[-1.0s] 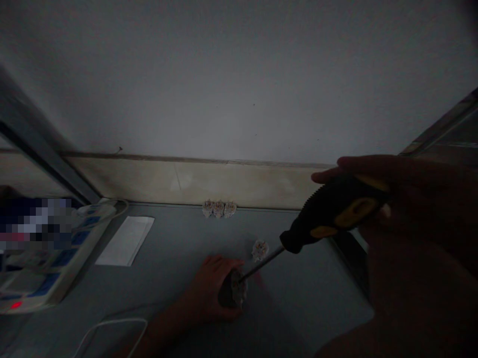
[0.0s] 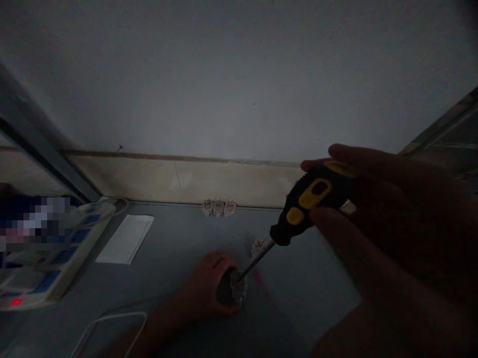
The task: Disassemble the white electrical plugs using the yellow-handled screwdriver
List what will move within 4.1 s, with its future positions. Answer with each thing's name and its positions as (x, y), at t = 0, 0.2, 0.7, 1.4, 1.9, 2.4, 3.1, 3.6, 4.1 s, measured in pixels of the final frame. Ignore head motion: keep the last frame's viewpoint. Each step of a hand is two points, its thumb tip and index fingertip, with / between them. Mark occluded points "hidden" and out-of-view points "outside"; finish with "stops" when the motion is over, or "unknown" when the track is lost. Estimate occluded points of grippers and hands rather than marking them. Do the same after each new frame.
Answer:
right hand: (314, 209)/(342, 151) (316, 210)/(345, 155) (325, 202)/(361, 152) (309, 206)/(342, 154) (327, 209)/(340, 157) (299, 209)/(333, 153) (325, 206)/(338, 155) unknown

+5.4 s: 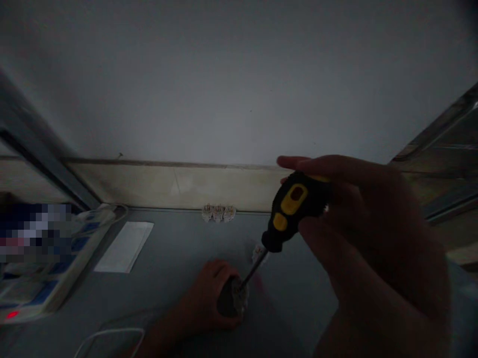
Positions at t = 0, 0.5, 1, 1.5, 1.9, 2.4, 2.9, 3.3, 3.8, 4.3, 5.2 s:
yellow and black screwdriver: (279, 230) (284, 232) (279, 226) (295, 225) (288, 223) (287, 222) (285, 223) (290, 222) (278, 231) (282, 233) (290, 235)
right hand: (298, 215)/(300, 171) (289, 222)/(312, 178) (301, 213)/(310, 159) (322, 210)/(347, 149) (312, 208)/(336, 155) (307, 206)/(331, 153) (300, 206)/(327, 155) (307, 205)/(337, 155) (296, 216)/(302, 165) unknown

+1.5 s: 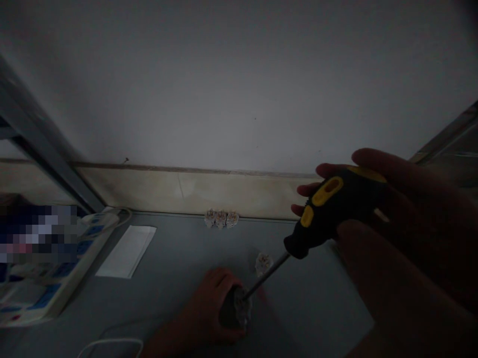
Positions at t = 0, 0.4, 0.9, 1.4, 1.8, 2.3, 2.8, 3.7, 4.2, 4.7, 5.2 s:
yellow and black screwdriver: (306, 237) (299, 234) (298, 234) (296, 234) (301, 233) (289, 243) (293, 245) (302, 248) (303, 246) (326, 246) (366, 237)
clear plug housing: (243, 308) (243, 309) (244, 309) (244, 310) (244, 311) (244, 312) (245, 311) (244, 312) (245, 313) (246, 315) (246, 333)
left hand: (237, 335)/(243, 291) (237, 335)/(242, 290) (236, 333)/(244, 292) (239, 336)/(244, 292) (238, 335)/(244, 294) (238, 334)/(245, 294) (236, 335)/(244, 293) (239, 335)/(245, 295) (240, 339)/(245, 296) (240, 344)/(246, 297) (245, 324)/(241, 285)
right hand: (335, 221)/(361, 159) (325, 219)/(350, 165) (319, 217)/(345, 163) (312, 217)/(340, 165) (318, 216)/(350, 166) (308, 228)/(315, 176) unknown

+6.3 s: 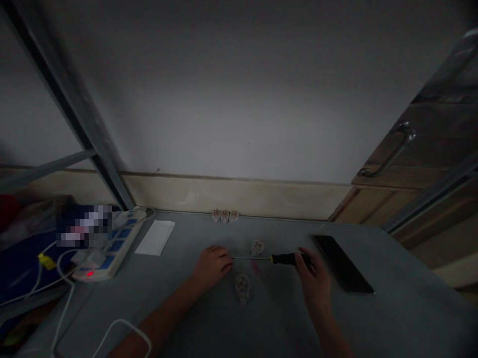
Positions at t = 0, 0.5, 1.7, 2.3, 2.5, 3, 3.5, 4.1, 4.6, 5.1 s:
yellow and black screwdriver: (273, 259) (255, 261) stops
clear plug housing: (243, 288) (242, 288) (247, 299) (252, 290) (250, 291) (251, 303) (249, 306) (250, 309) (253, 313) (249, 316)
white plug insert: hidden hidden (241, 299) (225, 290) (220, 286) stops
brass plug pin: hidden hidden hidden hidden hidden hidden (255, 296) (266, 290) (244, 272) (244, 272)
left hand: (231, 265)/(232, 268) (231, 282)/(233, 270) (251, 321)/(243, 283) (223, 304)/(226, 274) (218, 299)/(218, 269) (253, 315)/(248, 285) (248, 318)/(249, 287) (248, 324)/(250, 294) (251, 328)/(252, 295) (245, 320)/(249, 293)
right hand: (295, 254)/(298, 249) (284, 266)/(284, 257) (239, 295)/(245, 293) (254, 281)/(248, 279) (254, 281)/(249, 275) (257, 292)/(247, 283) (255, 294)/(255, 298) (261, 284)/(266, 295) (257, 279)/(253, 277) (261, 307)/(259, 314)

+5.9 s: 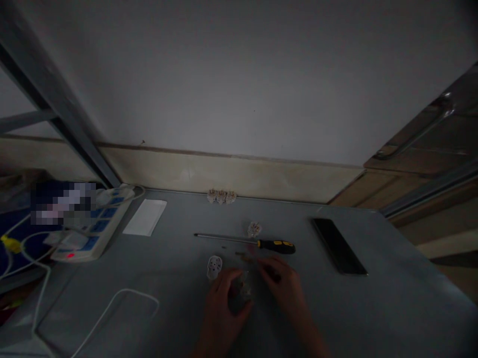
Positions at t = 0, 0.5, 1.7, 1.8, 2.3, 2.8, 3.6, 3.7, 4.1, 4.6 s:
clear plug housing: (245, 287) (246, 288) (244, 289) (245, 296) (247, 300) (244, 300) (249, 295) stops
white plug insert: (214, 266) (214, 266) (214, 266) (214, 266) (214, 266) (214, 266) (214, 269) (214, 265) (222, 269) (226, 259)
brass plug pin: hidden hidden (257, 273) (262, 267) (245, 264) stops
left hand: (243, 299)/(242, 273) (243, 299)/(244, 273) (242, 300)/(244, 274) (243, 303)/(247, 277) (246, 306)/(247, 279) (245, 299)/(247, 284) (215, 302)/(213, 277) (216, 302)/(216, 274) (220, 306)/(229, 279) (243, 307)/(245, 273)
right hand: (259, 265)/(254, 263) (252, 258)/(248, 259) (260, 273)/(256, 272) (268, 269)/(262, 268) (251, 268)/(247, 267) (251, 260)/(251, 260) (255, 253)/(255, 249) (255, 254)/(255, 251) (254, 255)/(254, 255) (249, 256)/(251, 261)

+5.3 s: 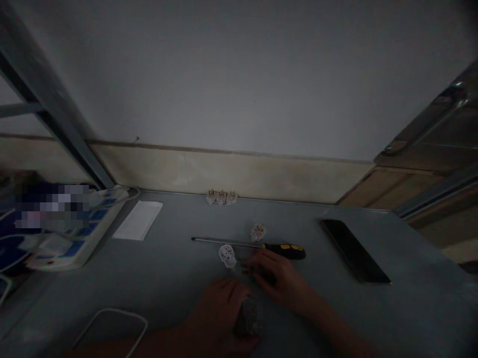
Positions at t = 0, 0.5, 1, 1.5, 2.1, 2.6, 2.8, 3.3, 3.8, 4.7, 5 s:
clear plug housing: (252, 317) (254, 313) (252, 314) (252, 314) (252, 314) (252, 314) (252, 314) (252, 314) (247, 312) (240, 291) (241, 291)
left hand: (253, 332)/(253, 300) (255, 334)/(253, 299) (216, 255)/(218, 244) (209, 239)/(210, 240) (204, 241)/(216, 239) (207, 237)/(215, 240) (208, 235)/(214, 238) (215, 246)/(217, 249) (255, 344)/(252, 298) (243, 309)/(243, 276) (242, 311)/(242, 277)
right hand: (256, 271)/(247, 269) (253, 275)/(247, 275) (254, 267)/(249, 270) (254, 267)/(249, 271) (254, 266)/(249, 270) (253, 266)/(248, 271) (253, 267)/(249, 272) (256, 267)/(250, 271) (253, 273)/(246, 275) (251, 279)/(250, 280) (252, 277)/(250, 283)

